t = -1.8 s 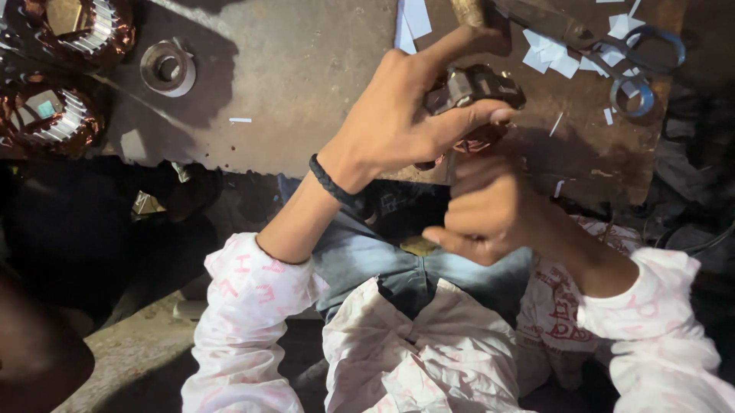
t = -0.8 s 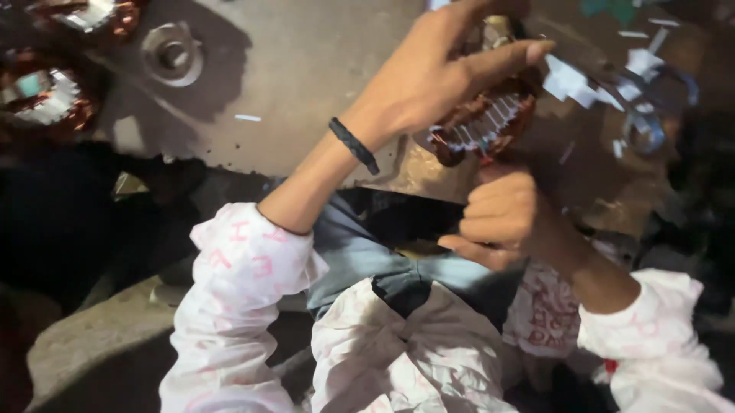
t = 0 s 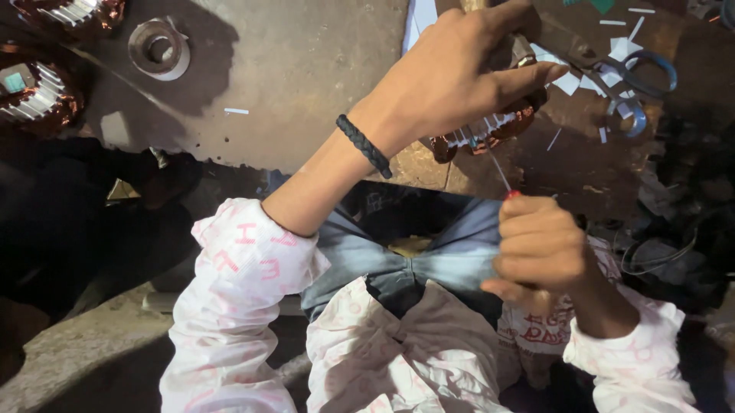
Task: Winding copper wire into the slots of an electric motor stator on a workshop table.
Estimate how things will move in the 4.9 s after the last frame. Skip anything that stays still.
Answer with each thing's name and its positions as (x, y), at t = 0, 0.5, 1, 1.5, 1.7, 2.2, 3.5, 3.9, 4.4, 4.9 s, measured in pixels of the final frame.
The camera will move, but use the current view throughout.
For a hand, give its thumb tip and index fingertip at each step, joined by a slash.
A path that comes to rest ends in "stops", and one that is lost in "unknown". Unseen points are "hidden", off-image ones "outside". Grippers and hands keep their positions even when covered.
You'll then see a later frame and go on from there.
copper-wound motor stator: (482, 98) (486, 90) (450, 114) (437, 124) (441, 122) (434, 121) (426, 133) (432, 112) (474, 103) (471, 107)
red-handled screwdriver: (512, 195) (508, 150) (485, 213) (453, 208) (439, 179) (452, 213) (436, 190) (448, 172) (506, 205) (511, 200)
left hand: (550, 67)/(546, 26) (537, 72)/(520, 36) (461, 115)/(464, 65) (430, 123)/(426, 88) (437, 118)/(428, 88) (420, 130)/(387, 37) (423, 146)/(390, 57) (434, 109)/(419, 69) (508, 80)/(479, 14) (484, 112)/(465, 49)
right hand: (480, 275)/(509, 265) (470, 196)/(517, 206) (477, 314)/(484, 292) (433, 293)/(452, 278) (410, 255)/(447, 251) (414, 290)/(443, 282) (401, 259)/(440, 256) (432, 224)/(467, 236) (506, 302)/(505, 286) (452, 200)/(491, 215)

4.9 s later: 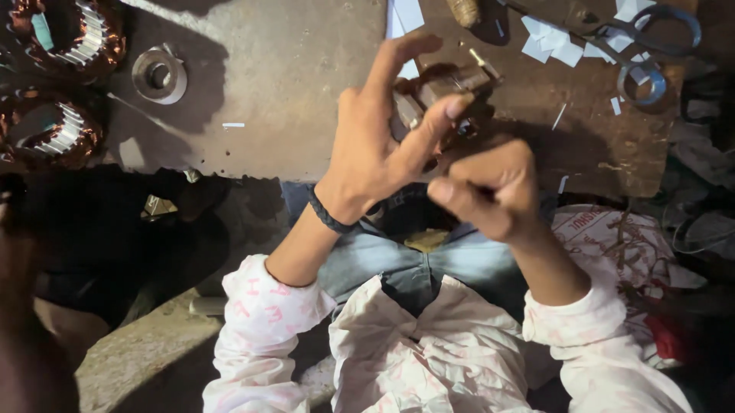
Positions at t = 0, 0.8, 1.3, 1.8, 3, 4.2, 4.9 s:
copper-wound motor stator: (446, 106) (468, 89) (455, 116) (419, 131) (416, 105) (428, 78) (463, 79)
red-handled screwdriver: (479, 210) (484, 205) (509, 154) (525, 121) (463, 50) (463, 50) hidden
left hand: (459, 110)/(435, 44) (513, 52)/outside (481, 89)/(456, 14) (412, 148)/(371, 88) (397, 105)/(384, 48) (406, 39)/(397, 14) (498, 20)/outside
right hand: (436, 205)/(482, 216) (486, 285)/(503, 274) (437, 224)/(478, 229) (691, 116)/(629, 170) (437, 172)/(441, 151) (436, 139)/(427, 137) (482, 125)/(540, 39)

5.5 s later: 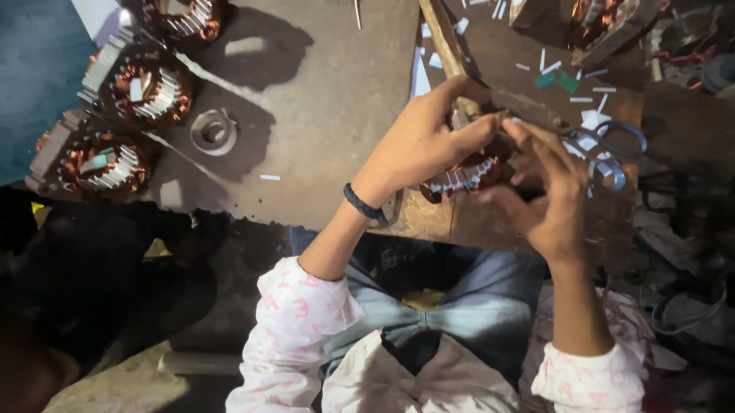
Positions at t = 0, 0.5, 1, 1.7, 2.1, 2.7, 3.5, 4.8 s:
copper-wound motor stator: (463, 155) (462, 162) (463, 162) (457, 152) (455, 151) (460, 155) (453, 176) (453, 176)
left hand: (489, 123)/(482, 100) (491, 136)/(491, 102) (511, 134)/(511, 115) (495, 112)/(494, 100) (490, 114)/(484, 112) (463, 135)/(456, 119) (411, 199)/(379, 118) unknown
right hand: (478, 191)/(512, 120) (490, 190)/(514, 135) (511, 219)/(494, 215) (512, 192)/(490, 194) (503, 209)/(488, 200) (457, 216)/(454, 199) (502, 192)/(509, 184) (516, 182)/(517, 184)

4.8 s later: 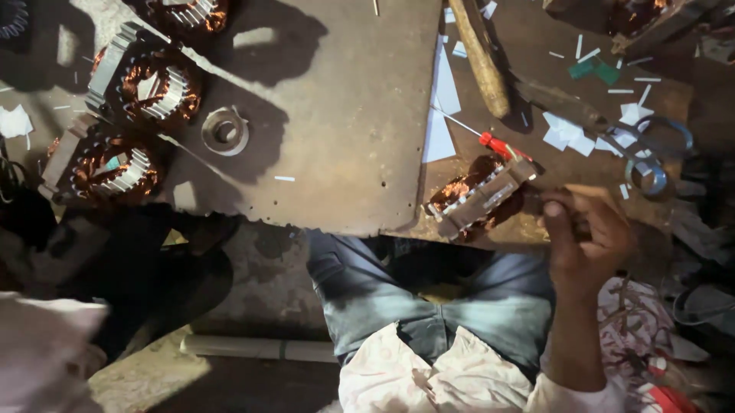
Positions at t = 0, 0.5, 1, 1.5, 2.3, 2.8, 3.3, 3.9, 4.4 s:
copper wire coil: hidden hidden hidden (292, 42) (465, 323) (335, 356) (425, 316) (547, 319) (599, 313)
right hand: (552, 202)/(552, 202) (551, 208)/(549, 205) (550, 208)/(550, 206) (553, 202)/(551, 200) (466, 370)/(470, 282) (493, 392)/(530, 274) (541, 336)/(506, 325) (541, 303)/(584, 285) (577, 322)/(640, 279)

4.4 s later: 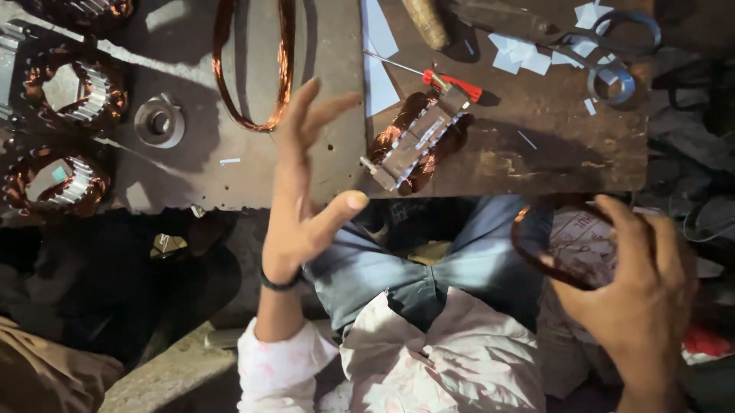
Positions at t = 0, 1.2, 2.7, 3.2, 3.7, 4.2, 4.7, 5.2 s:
copper-wound motor stator: (418, 141) (432, 155) (413, 161) (415, 160) (418, 158) (407, 155) (412, 154) (414, 158)
copper wire coil: (565, 243) (482, 163) (506, 158) (517, 157) (515, 153) (518, 156) (528, 150) (529, 155)
left hand: (368, 194)/(309, 98) (362, 187)/(388, 161) (367, 178)/(375, 153) (365, 159)/(362, 153) (376, 171)/(377, 156) (372, 158)/(381, 145) (364, 159)/(362, 151) (369, 171)/(385, 142)
right hand: (546, 256)/(602, 198) (448, 192)/(491, 132) (462, 167)/(467, 153) (468, 168)/(468, 150) (459, 167)/(461, 150) (457, 163)/(455, 151) (466, 179)/(458, 150) (454, 164)/(450, 148)

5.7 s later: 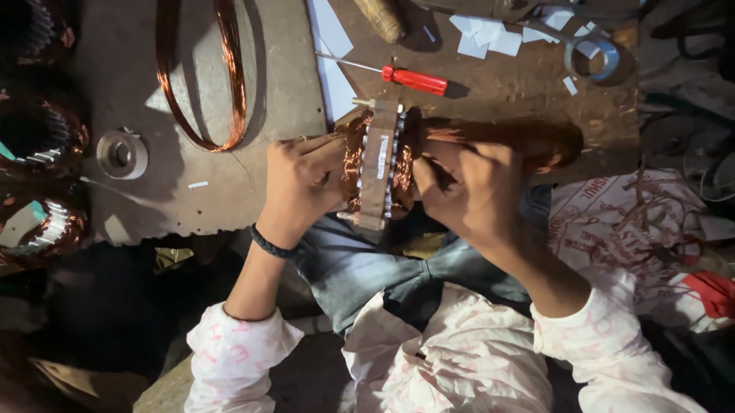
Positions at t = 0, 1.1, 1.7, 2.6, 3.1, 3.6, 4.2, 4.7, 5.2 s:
copper-wound motor stator: (378, 164) (379, 164) (380, 168) (342, 157) (356, 177) (357, 178) (351, 166) stops
copper wire coil: (496, 142) (500, 143) (501, 165) (466, 187) (470, 187) (471, 200) (474, 187) (480, 184) (474, 167)
small white insulation paper piece: hidden hidden hidden hidden (505, 85) (534, 183) (461, 193) (394, 201) hidden
left hand: (336, 165)/(328, 164) (341, 167)/(340, 159) (347, 227)/(350, 181) (344, 233)/(337, 183) (367, 248)/(347, 175) (374, 250)/(349, 175) (374, 242)/(349, 181) (379, 243)/(350, 167) (377, 240)/(346, 170)
right hand: (420, 164)/(426, 146) (416, 166)/(421, 147) (437, 202)/(411, 179) (632, 137)/(644, 106) (507, 131)/(499, 102) (544, 183)/(553, 180) (564, 186)/(567, 188) (418, 210)/(404, 200) (412, 180)/(396, 165)

